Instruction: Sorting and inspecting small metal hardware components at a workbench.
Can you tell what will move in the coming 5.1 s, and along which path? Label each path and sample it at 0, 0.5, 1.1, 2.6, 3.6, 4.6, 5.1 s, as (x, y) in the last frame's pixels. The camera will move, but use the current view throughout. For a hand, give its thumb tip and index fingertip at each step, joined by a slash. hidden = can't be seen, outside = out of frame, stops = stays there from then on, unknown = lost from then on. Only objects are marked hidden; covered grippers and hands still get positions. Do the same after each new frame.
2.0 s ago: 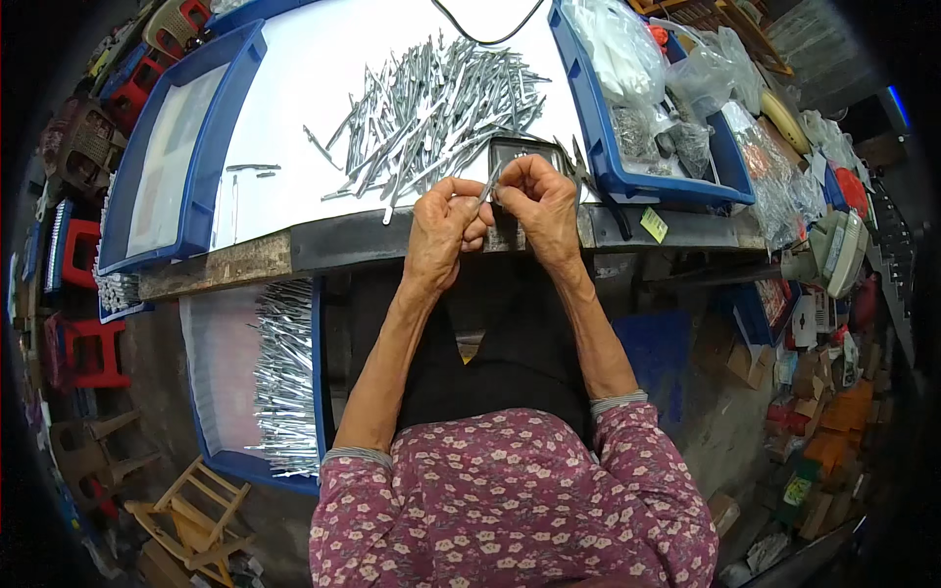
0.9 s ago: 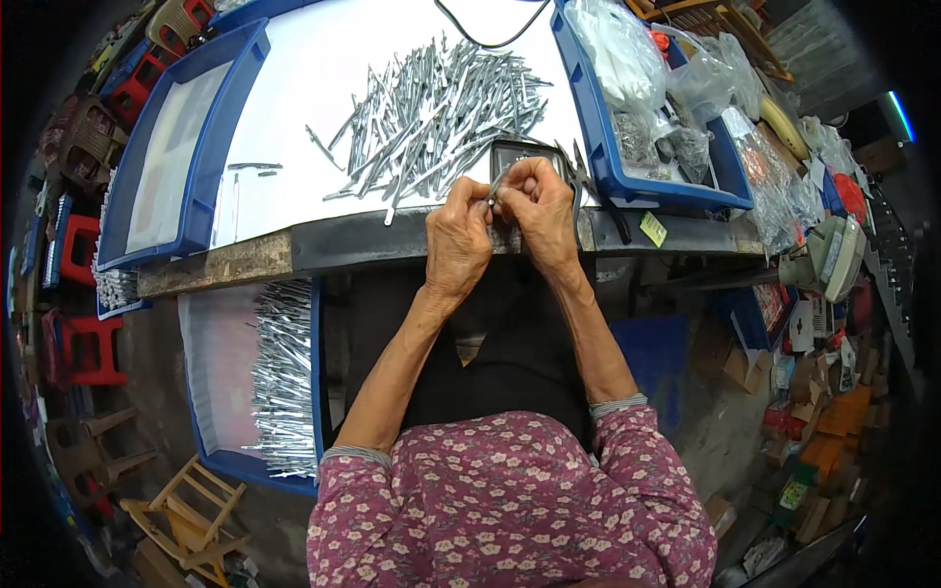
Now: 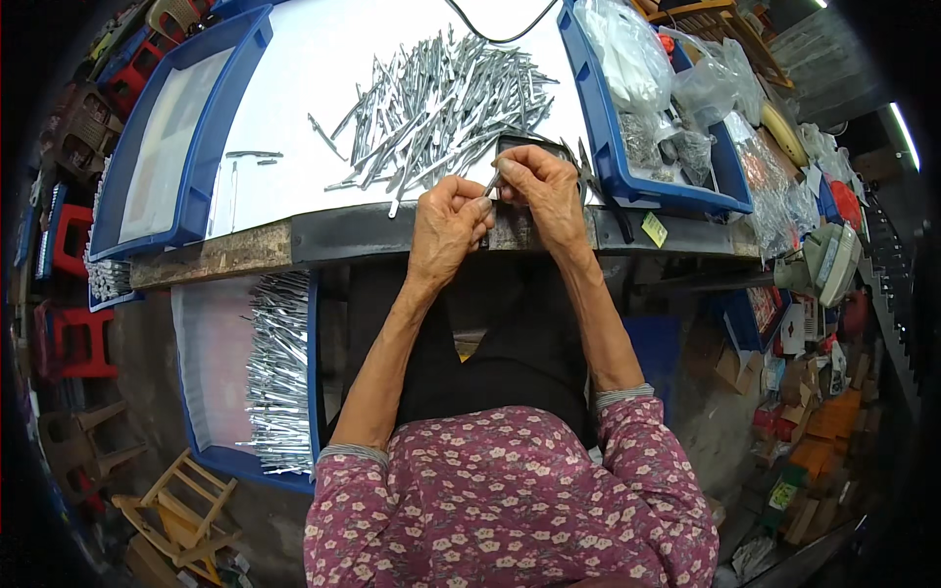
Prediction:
thin silver metal strip: (490, 188) (488, 189) (490, 187) (486, 190) (479, 189) (462, 177) (463, 174)
left hand: (487, 200)/(487, 201) (482, 194)/(483, 200) (485, 200)/(487, 192) (483, 199)/(486, 193) (474, 192)/(473, 184) (459, 178)/(460, 178) (458, 178)/(458, 177)
right hand: (505, 162)/(496, 165) (499, 164)/(495, 166) (561, 159)/(553, 157) (545, 175)/(549, 169) (489, 186)/(495, 176) (474, 171)/(477, 154) (478, 160)/(476, 157)

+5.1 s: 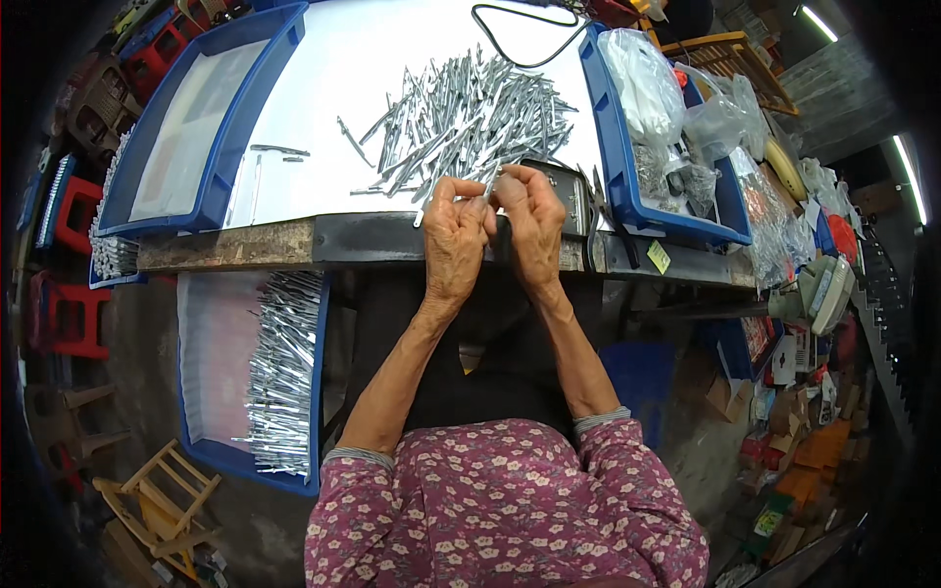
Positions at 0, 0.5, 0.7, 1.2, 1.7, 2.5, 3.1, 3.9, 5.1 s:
thin silver metal strip: (488, 191) (491, 193) (488, 197) (487, 200) (485, 202) (492, 206) (485, 206) (378, 191) hidden
left hand: (484, 195)/(483, 194) (487, 198)/(488, 196) (486, 200)/(488, 196) (482, 204)/(485, 201) (481, 204)/(485, 203) (486, 214)/(488, 210) (484, 223)/(480, 203) (417, 176)/(422, 166) (325, 176)/(330, 162)
right hand: (504, 180)/(500, 176) (506, 184)/(504, 174) (498, 191)/(508, 168) (501, 188)/(505, 167) (500, 189)/(502, 169) (499, 184)/(504, 166) (495, 188)/(503, 164) (533, 177)/(529, 162) (578, 191)/(580, 188)

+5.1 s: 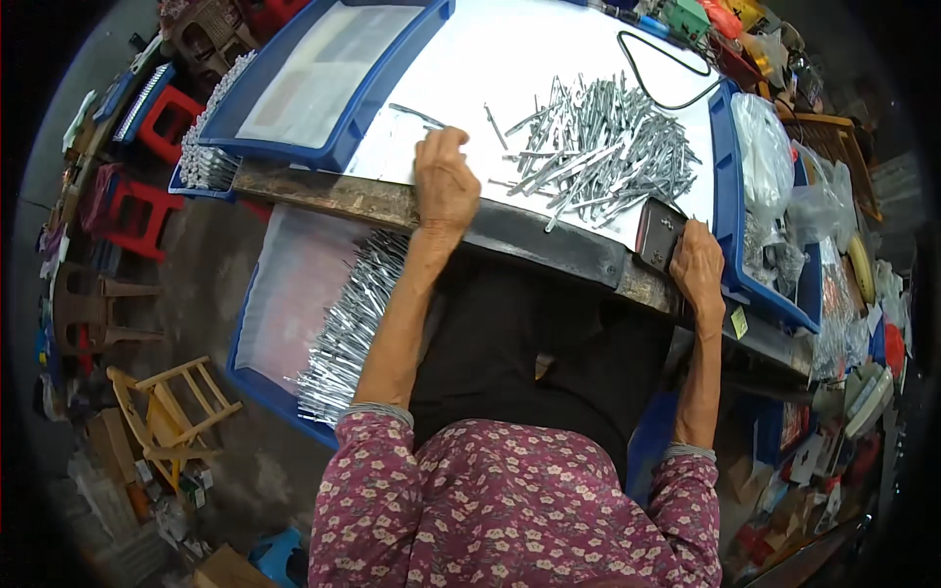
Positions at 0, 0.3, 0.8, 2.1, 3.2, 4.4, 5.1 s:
thin silver metal strip: (418, 115) (425, 117) (429, 129) (488, 117) (650, 235) (651, 243) (651, 245)
left hand: (464, 155)/(471, 142) (408, 125)/(419, 112) (416, 129)/(424, 123) (475, 122)/(482, 113) (642, 248)/(644, 241) stops
right hand: (686, 238)/(689, 236) (677, 237)/(684, 238) (682, 232)/(687, 235) (677, 229)/(669, 227) (667, 239)/(665, 227) (657, 246)/(664, 247) (657, 246)/(665, 243)

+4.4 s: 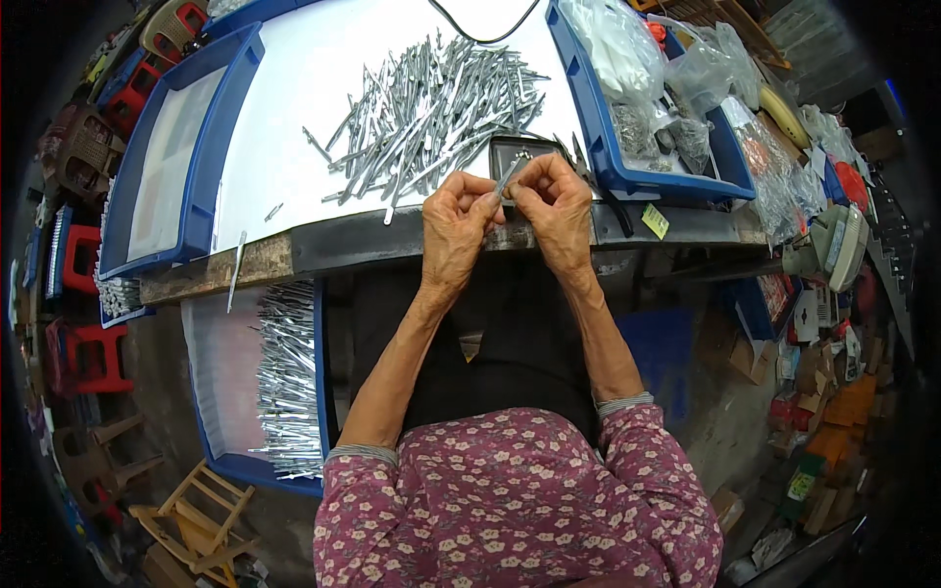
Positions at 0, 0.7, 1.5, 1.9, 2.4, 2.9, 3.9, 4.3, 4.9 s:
thin silver metal strip: (501, 187) (503, 188) (481, 191) stops
left hand: (497, 196)/(497, 193) (494, 198)/(494, 194) (475, 193)/(483, 195) (481, 198)/(480, 198) (476, 198)/(480, 189) (473, 195)/(476, 191) (469, 193)/(471, 186) (469, 194)/(472, 188) (467, 200)/(470, 194)
right hand: (513, 186)/(521, 183) (513, 186)/(522, 179) (545, 161)/(543, 154) (528, 153)/(531, 149) (522, 162)/(530, 159) (520, 167)/(527, 162) (483, 190)/(487, 179) (483, 188)/(488, 178) (488, 191)/(497, 164)

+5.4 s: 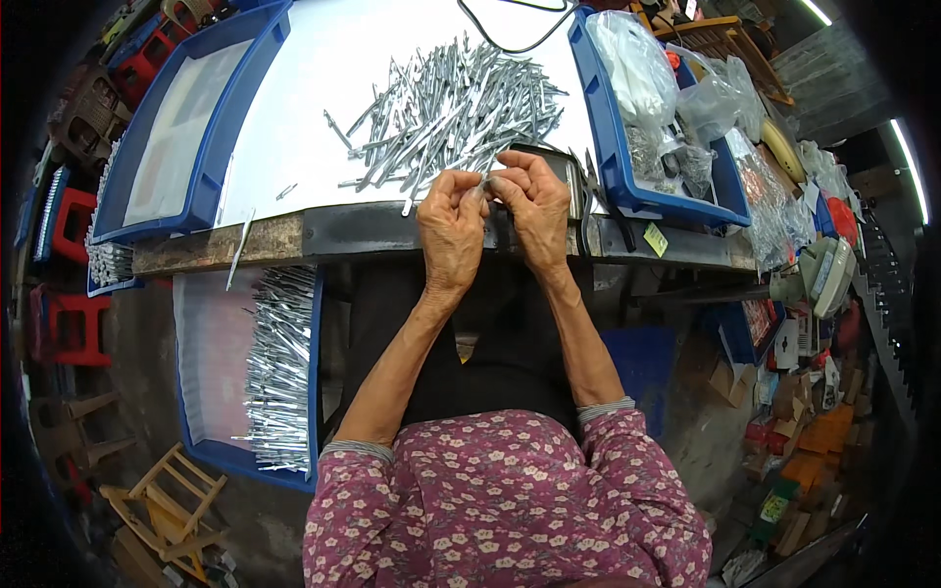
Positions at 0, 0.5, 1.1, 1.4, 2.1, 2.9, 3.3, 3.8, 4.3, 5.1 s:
right hand: (495, 180)/(502, 158) (493, 183)/(501, 157) (484, 182)/(490, 152) (481, 177)/(486, 154) (486, 165)/(485, 156) (494, 166)/(484, 161) (481, 174)/(494, 154) (486, 174)/(497, 155) (480, 177)/(488, 151) (477, 170)/(484, 150)

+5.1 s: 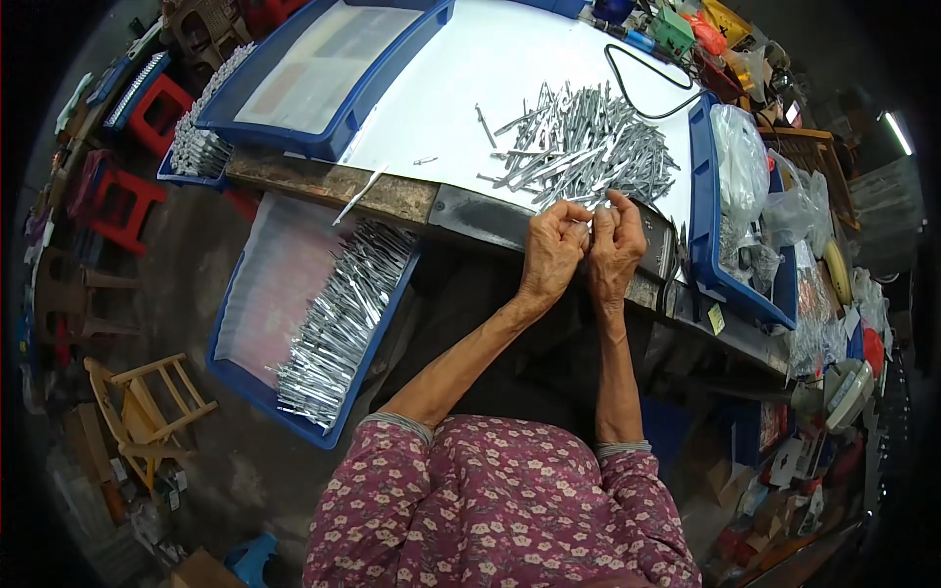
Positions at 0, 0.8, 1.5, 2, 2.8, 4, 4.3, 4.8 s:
thin silver metal strip: (591, 215) (574, 207) (509, 155) hidden hidden hidden hidden hidden
thin silver metal strip: (360, 194) (360, 194) (360, 194) (360, 189) (452, 185) (584, 266) (594, 244) (597, 230)
left hand: (587, 223)/(589, 222) (570, 212)/(574, 212) (488, 148)/(493, 132) (360, 186)/(360, 178) (435, 189)/(445, 179) (567, 267)/(592, 255) (589, 250)/(611, 240) (592, 238)/(600, 203)
right hand: (600, 209)/(609, 194) (587, 197)/(592, 182) (606, 226)/(610, 204) (621, 229)/(623, 210) (663, 251)/(663, 243) (656, 231)/(662, 231) (657, 233)/(657, 233) (654, 232)/(650, 234)

